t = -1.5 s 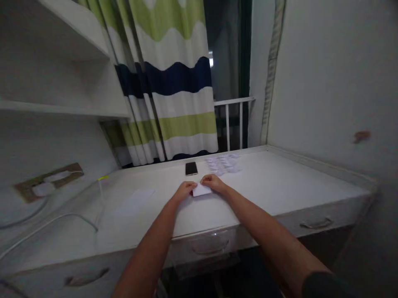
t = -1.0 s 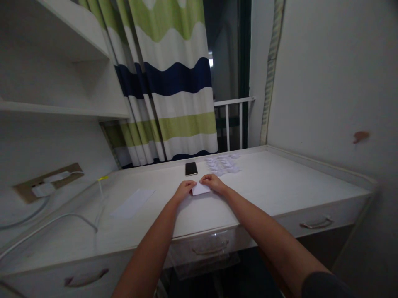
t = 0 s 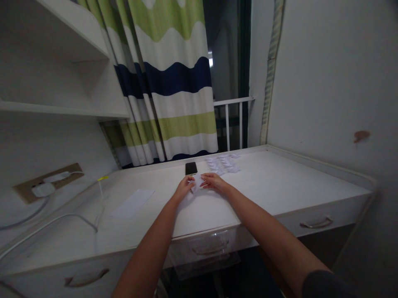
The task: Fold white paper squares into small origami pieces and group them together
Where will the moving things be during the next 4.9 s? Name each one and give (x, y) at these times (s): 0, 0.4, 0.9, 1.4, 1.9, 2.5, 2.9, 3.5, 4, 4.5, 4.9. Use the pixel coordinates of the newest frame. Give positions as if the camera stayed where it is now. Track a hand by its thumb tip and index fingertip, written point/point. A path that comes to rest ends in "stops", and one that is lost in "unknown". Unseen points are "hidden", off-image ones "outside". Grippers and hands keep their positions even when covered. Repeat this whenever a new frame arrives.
white paper sheet: (197, 182) (197, 181) (196, 187) (197, 188) (196, 190) (194, 190) (194, 190) (195, 187) (194, 187) stops
left hand: (195, 184)/(194, 181) (200, 184)/(193, 181) (194, 180)/(194, 179) (192, 185)/(195, 178) (195, 182)/(193, 181) (193, 180)/(193, 178) (193, 180)/(192, 178) (194, 179)/(193, 178) (192, 179)/(191, 179) (190, 178)/(190, 179) (189, 177)/(189, 179)
right hand: (201, 177)/(199, 179) (200, 179)/(197, 179) (201, 183)/(198, 181) (204, 183)/(199, 180) (203, 185)/(199, 183) (198, 187)/(201, 187) (199, 186)/(201, 186) (199, 182)/(203, 185) (197, 182)/(201, 185) (198, 181)/(194, 180) (195, 183)/(191, 181)

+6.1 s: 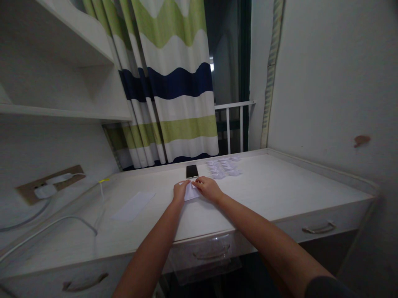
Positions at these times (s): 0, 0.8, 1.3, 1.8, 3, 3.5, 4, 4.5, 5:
white paper sheet: (192, 191) (193, 190) (194, 189) (196, 184) (199, 186) (197, 185) (196, 183) (194, 182) (199, 185)
left hand: (190, 180)/(189, 182) (191, 179)/(191, 180) (195, 179)/(194, 179) (200, 185)/(197, 180) (202, 189)/(200, 183) (200, 187)/(198, 181) (197, 184)/(195, 179) (195, 183)/(193, 179) (201, 187)/(199, 182)
right hand: (195, 186)/(192, 184) (196, 187)/(193, 182) (196, 186)/(198, 182) (198, 184)/(200, 180) (200, 178)/(202, 181) stops

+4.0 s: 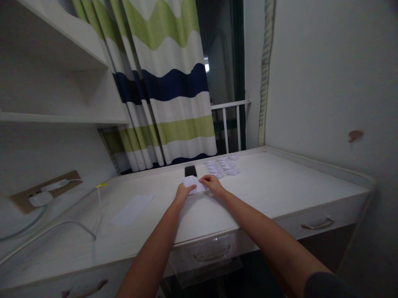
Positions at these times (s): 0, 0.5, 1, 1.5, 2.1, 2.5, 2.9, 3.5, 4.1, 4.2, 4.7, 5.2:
white paper sheet: (195, 184) (193, 183) (198, 187) (199, 188) (200, 189) (201, 190) (200, 190) (200, 192) (200, 193) stops
left hand: (196, 186)/(194, 180) (194, 184)/(192, 180) (200, 188)/(198, 183) (197, 184)/(197, 178) (194, 187)/(199, 180) (199, 186)/(201, 181) (200, 184)/(198, 179) (200, 186)/(200, 189) (202, 189)/(200, 192) stops

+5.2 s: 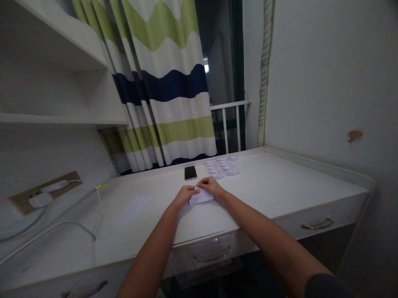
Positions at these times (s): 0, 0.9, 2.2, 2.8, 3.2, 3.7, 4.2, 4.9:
white paper sheet: (201, 195) (201, 196) (203, 189) (202, 193) (197, 187) stops
left hand: (201, 192)/(201, 193) (201, 191)/(201, 193) (199, 183)/(201, 191) (203, 190)/(201, 195) (198, 185)/(196, 185) (194, 183)/(194, 182) stops
right hand: (197, 185)/(196, 187) (196, 186)/(196, 188) (200, 178)/(200, 181) (197, 183)/(197, 185) (198, 182)/(195, 179) (197, 191)/(194, 183) stops

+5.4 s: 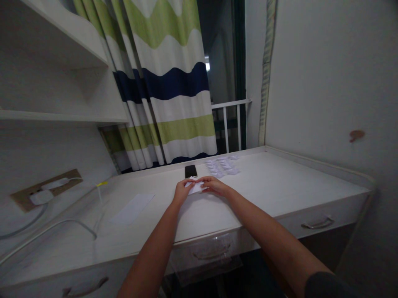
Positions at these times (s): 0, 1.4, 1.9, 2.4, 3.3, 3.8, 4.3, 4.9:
right hand: (201, 188)/(196, 182) (203, 191)/(199, 181) (199, 185)/(198, 184) (201, 178)/(203, 181) (200, 182)/(203, 182) stops

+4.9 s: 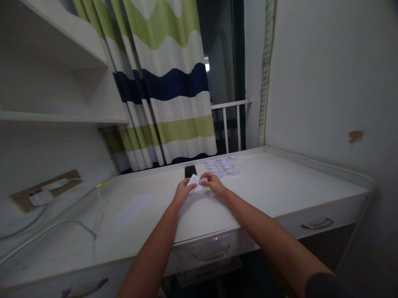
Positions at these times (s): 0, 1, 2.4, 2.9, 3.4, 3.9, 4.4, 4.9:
left hand: (198, 185)/(195, 181) (195, 184)/(193, 180) (195, 182)/(193, 183) (193, 180)/(193, 182) (190, 181)/(188, 173) (196, 184)/(195, 180) stops

